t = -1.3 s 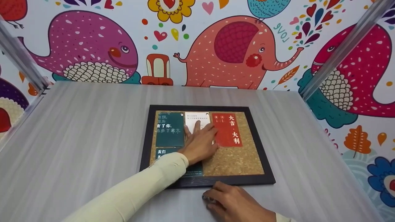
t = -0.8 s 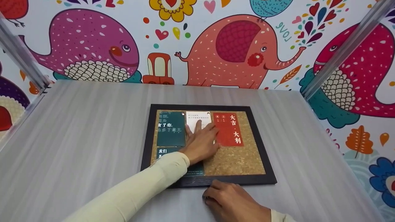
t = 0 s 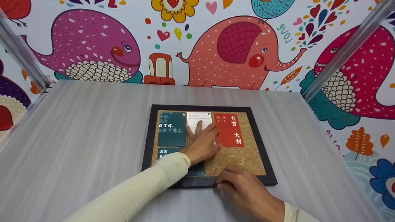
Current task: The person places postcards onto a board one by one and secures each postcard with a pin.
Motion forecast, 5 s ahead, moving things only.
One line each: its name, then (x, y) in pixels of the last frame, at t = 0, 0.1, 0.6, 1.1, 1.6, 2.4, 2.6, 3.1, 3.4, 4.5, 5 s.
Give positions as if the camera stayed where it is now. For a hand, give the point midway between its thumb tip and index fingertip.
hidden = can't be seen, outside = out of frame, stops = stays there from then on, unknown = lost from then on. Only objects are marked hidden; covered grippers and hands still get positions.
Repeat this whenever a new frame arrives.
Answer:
small push pin: hidden hidden hidden (235, 152) (238, 143) (244, 134) (245, 134) (242, 128) (240, 125) (235, 116) (234, 115)
right hand: (216, 190) (219, 186) (229, 168) (234, 156) (240, 147) (245, 138) (246, 137) (242, 129) (242, 128) (237, 119) (236, 118)

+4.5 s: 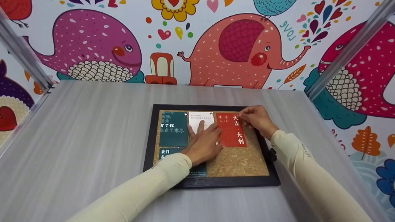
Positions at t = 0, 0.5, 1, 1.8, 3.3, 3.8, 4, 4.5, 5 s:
right hand: (239, 118) (238, 118) (238, 118) (238, 118) (237, 118) (241, 120) (243, 123) (244, 129) unknown

